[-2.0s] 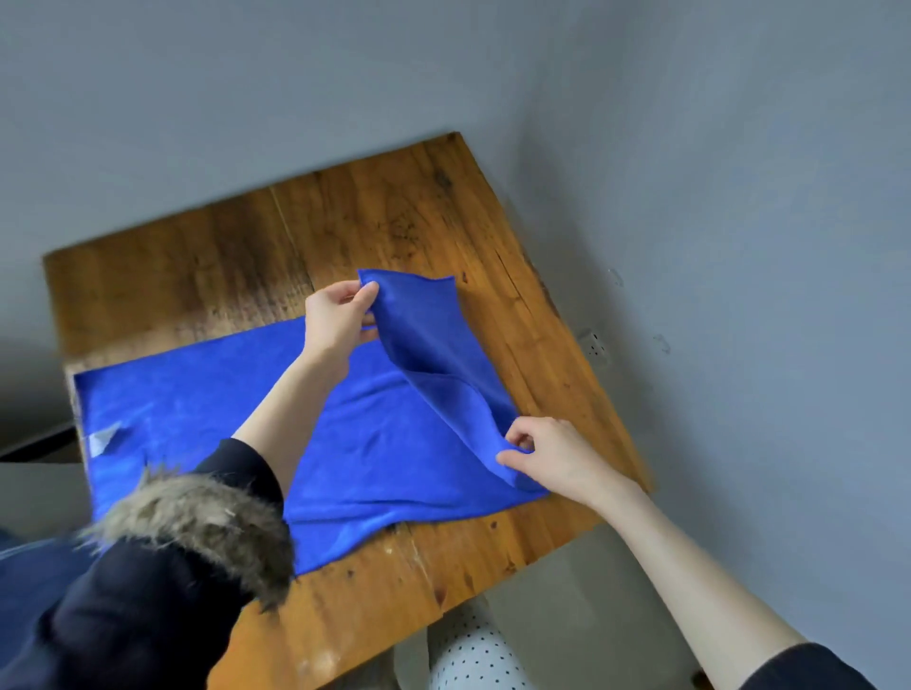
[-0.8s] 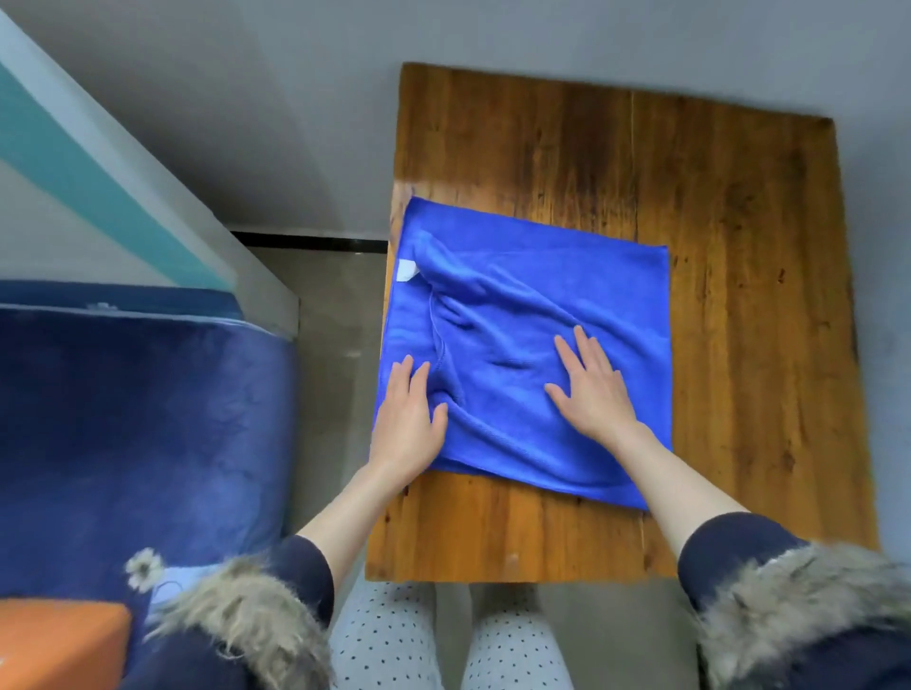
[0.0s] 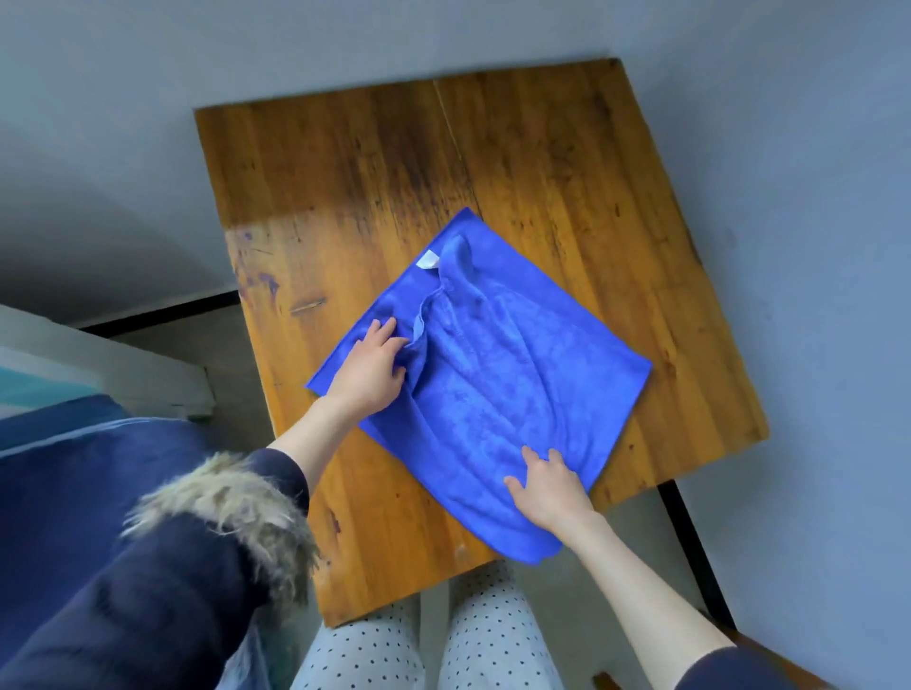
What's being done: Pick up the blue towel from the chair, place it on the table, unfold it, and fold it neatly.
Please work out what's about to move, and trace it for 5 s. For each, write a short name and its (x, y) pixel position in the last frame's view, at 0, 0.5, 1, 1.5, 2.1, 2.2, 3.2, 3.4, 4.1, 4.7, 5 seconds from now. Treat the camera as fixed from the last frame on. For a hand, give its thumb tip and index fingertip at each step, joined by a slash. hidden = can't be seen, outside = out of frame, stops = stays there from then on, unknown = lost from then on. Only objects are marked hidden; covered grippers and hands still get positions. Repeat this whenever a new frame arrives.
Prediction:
blue towel: (491, 381) (489, 394) (500, 385) (490, 375) (489, 371) (490, 371) (509, 281) (538, 164) (612, 138) (525, 49) (550, 129)
left hand: (396, 365)/(402, 338) (348, 380)/(337, 378) (343, 388)/(337, 391) (325, 380)/(327, 385) (326, 343)/(323, 347) (332, 341)/(329, 345) (173, 152)/(177, 155) outside unknown
right hand: (507, 473)/(527, 443) (510, 296)/(513, 285) (472, 237)/(468, 240) (493, 215)/(489, 220) (473, 207)/(474, 209) (476, 207)/(475, 208) (767, 116)/(793, 105) outside outside outside outside

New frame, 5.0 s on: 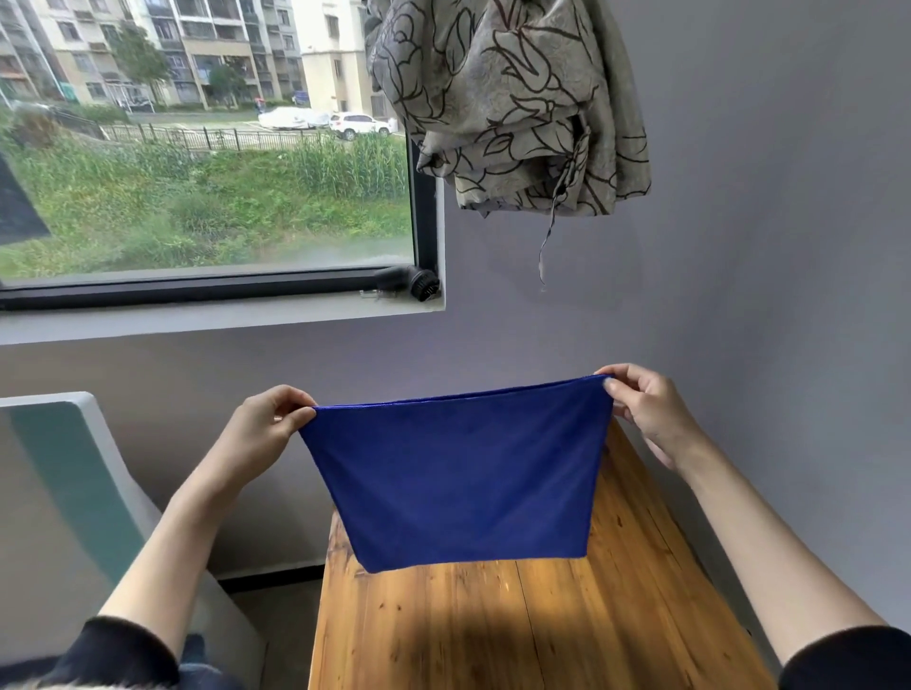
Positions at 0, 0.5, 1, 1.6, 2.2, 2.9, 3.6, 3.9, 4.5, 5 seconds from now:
blue towel: (463, 477) (470, 463) (486, 502) (497, 664) (494, 667) (478, 657) (475, 652) (485, 661) (493, 669) (494, 666)
left hand: (308, 409)/(315, 410) (344, 389)/(350, 390) (359, 537)/(366, 531) outside outside (390, 560)/(395, 550) (394, 573)/(400, 550) (389, 615)/(395, 576) outside outside
right hand: (602, 381)/(589, 378) (601, 375)/(588, 372) (621, 493)/(606, 490) outside outside (458, 647)/(474, 588) (456, 647)/(473, 589) (465, 644)/(478, 591) outside outside

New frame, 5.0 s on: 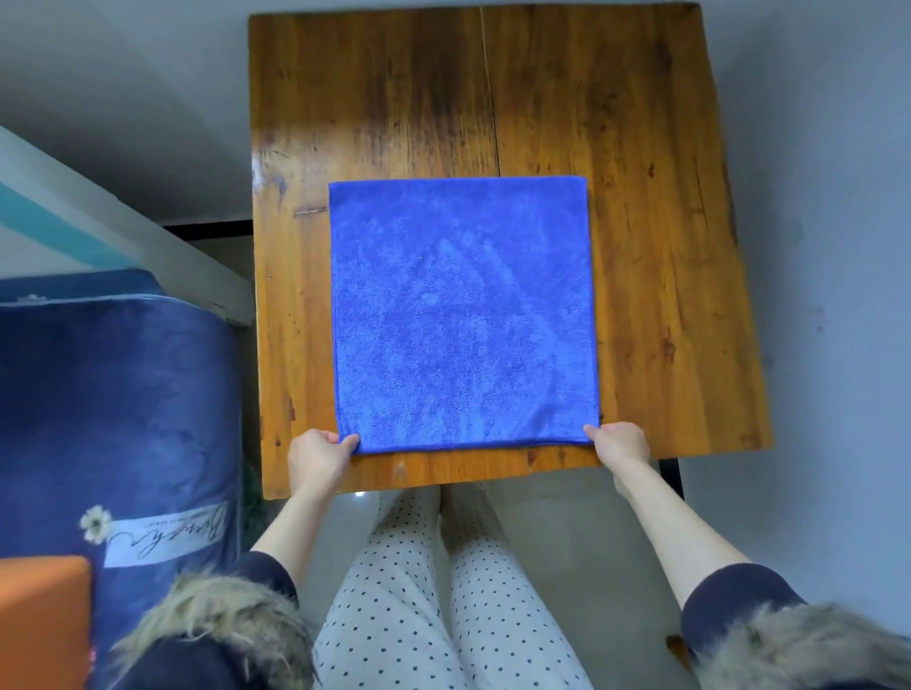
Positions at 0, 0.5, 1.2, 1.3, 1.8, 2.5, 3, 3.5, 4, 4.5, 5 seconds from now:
blue towel: (464, 313) (466, 314) (475, 317) (478, 339) (477, 330) (470, 308) (468, 309) (463, 307) (471, 307) (474, 299) (478, 299)
left hand: (353, 433)/(342, 451) (335, 416)/(323, 416) (332, 414)/(331, 411) (340, 433)/(335, 437) (309, 318)/(324, 321) (338, 255)/(341, 259) (340, 252)/(340, 257) (438, 314)/(430, 283) (396, 305)/(379, 269) (342, 309)/(330, 304) (350, 306)/(345, 309)
right hand: (588, 426)/(590, 446) (610, 418)/(618, 408) (625, 401)/(623, 396) (627, 415)/(629, 417) (637, 296)/(630, 298) (590, 236)/(588, 248) (581, 229)/(585, 242) (469, 309)/(472, 277) (515, 284)/(531, 247) (443, 324)/(444, 286) (436, 318)/(441, 282)

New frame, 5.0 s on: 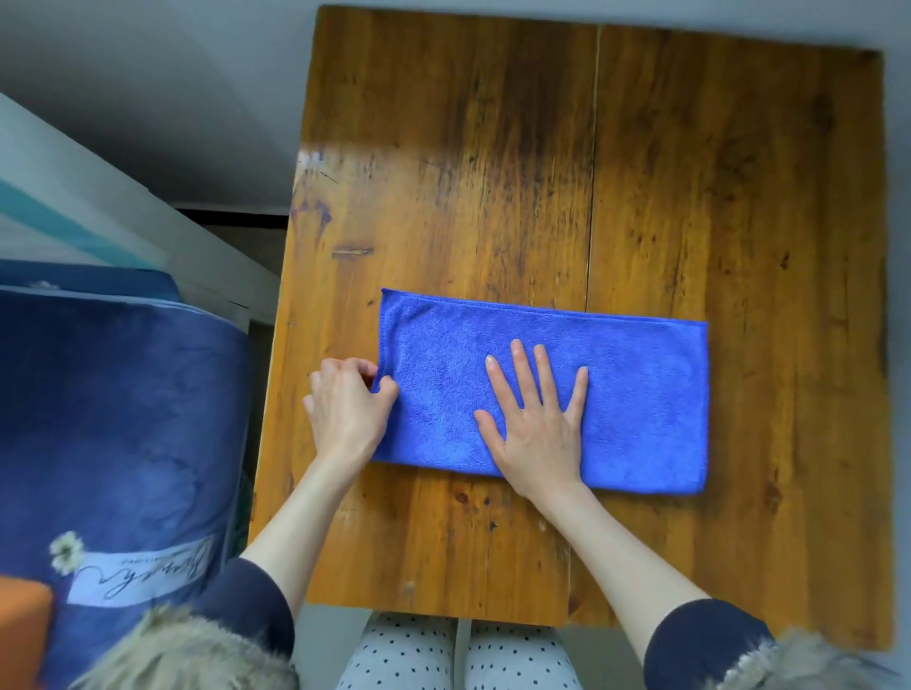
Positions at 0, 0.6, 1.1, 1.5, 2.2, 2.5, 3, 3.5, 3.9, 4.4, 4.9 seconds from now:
blue towel: (538, 393) (523, 346) (625, 352) (606, 348) (614, 354) (604, 354) (602, 357) (603, 356) (598, 358) (589, 394) (463, 480)
left hand: (381, 375)/(375, 374) (392, 301)/(390, 283) (614, 319)/(616, 296) (661, 352)/(663, 329) (596, 361)/(596, 328) (609, 376)/(603, 324) (607, 341)/(602, 287) (527, 333)/(512, 291) (547, 342)/(527, 311) (528, 402)/(528, 358) (388, 507)/(369, 445)
right hand: (482, 408)/(494, 360) (468, 351)/(484, 300) (683, 413)/(669, 397) (691, 416)/(665, 404) (682, 377)/(684, 395) (685, 385)/(683, 383) (645, 328)/(666, 285) (693, 358)/(704, 339) (669, 348)/(661, 352) (645, 368)/(643, 370) (526, 443)/(515, 428)

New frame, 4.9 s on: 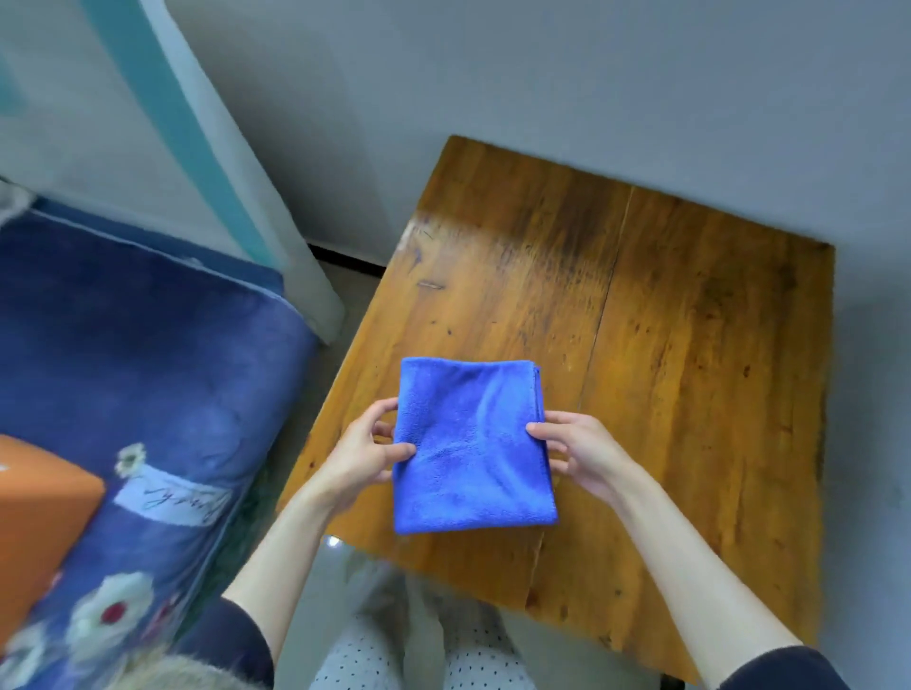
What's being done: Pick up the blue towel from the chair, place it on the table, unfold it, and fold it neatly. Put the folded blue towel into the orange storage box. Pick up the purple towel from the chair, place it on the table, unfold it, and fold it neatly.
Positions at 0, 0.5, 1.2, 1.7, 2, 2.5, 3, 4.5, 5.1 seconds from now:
blue towel: (473, 445) (90, 531) outside outside outside outside outside hidden hidden
left hand: (416, 447)/(414, 403) (6, 578)/outside outside outside outside outside outside outside unknown
right hand: (523, 430)/(518, 419) (144, 473)/(138, 463) outside outside outside outside outside outside unknown

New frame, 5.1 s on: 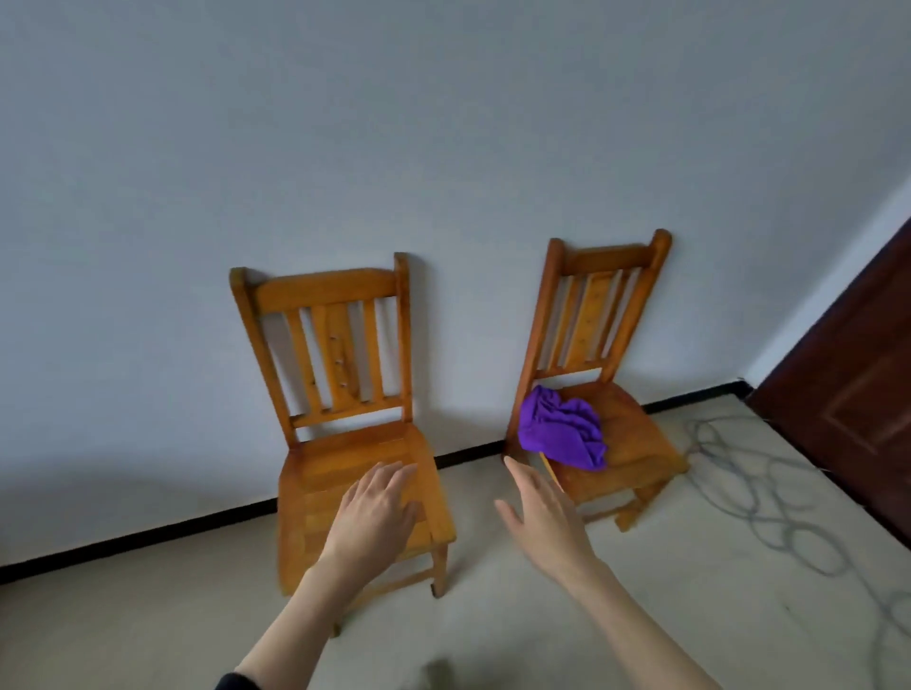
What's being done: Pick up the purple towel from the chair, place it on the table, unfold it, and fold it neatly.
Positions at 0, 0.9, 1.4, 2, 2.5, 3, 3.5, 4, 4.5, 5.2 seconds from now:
purple towel: (561, 428) (561, 428) (561, 428) (568, 417) (608, 356) (629, 305) (582, 299) (459, 339) (257, 581) outside
left hand: (419, 491)/(416, 454) (572, 427)/(570, 418) (586, 446)/(598, 438) (585, 419)/(579, 420) (606, 292)/(606, 293) (616, 216)/(614, 216) (619, 273)/(597, 260) (484, 289)/(489, 294) (123, 427)/(139, 428) unknown
right hand: (496, 494)/(506, 450) (625, 416)/(627, 408) (599, 451)/(598, 450) (605, 432)/(609, 432) (649, 310)/(651, 313) (660, 207)/(661, 213) (598, 171)/(596, 182) (466, 205)/(455, 207) (241, 527)/(244, 515) outside

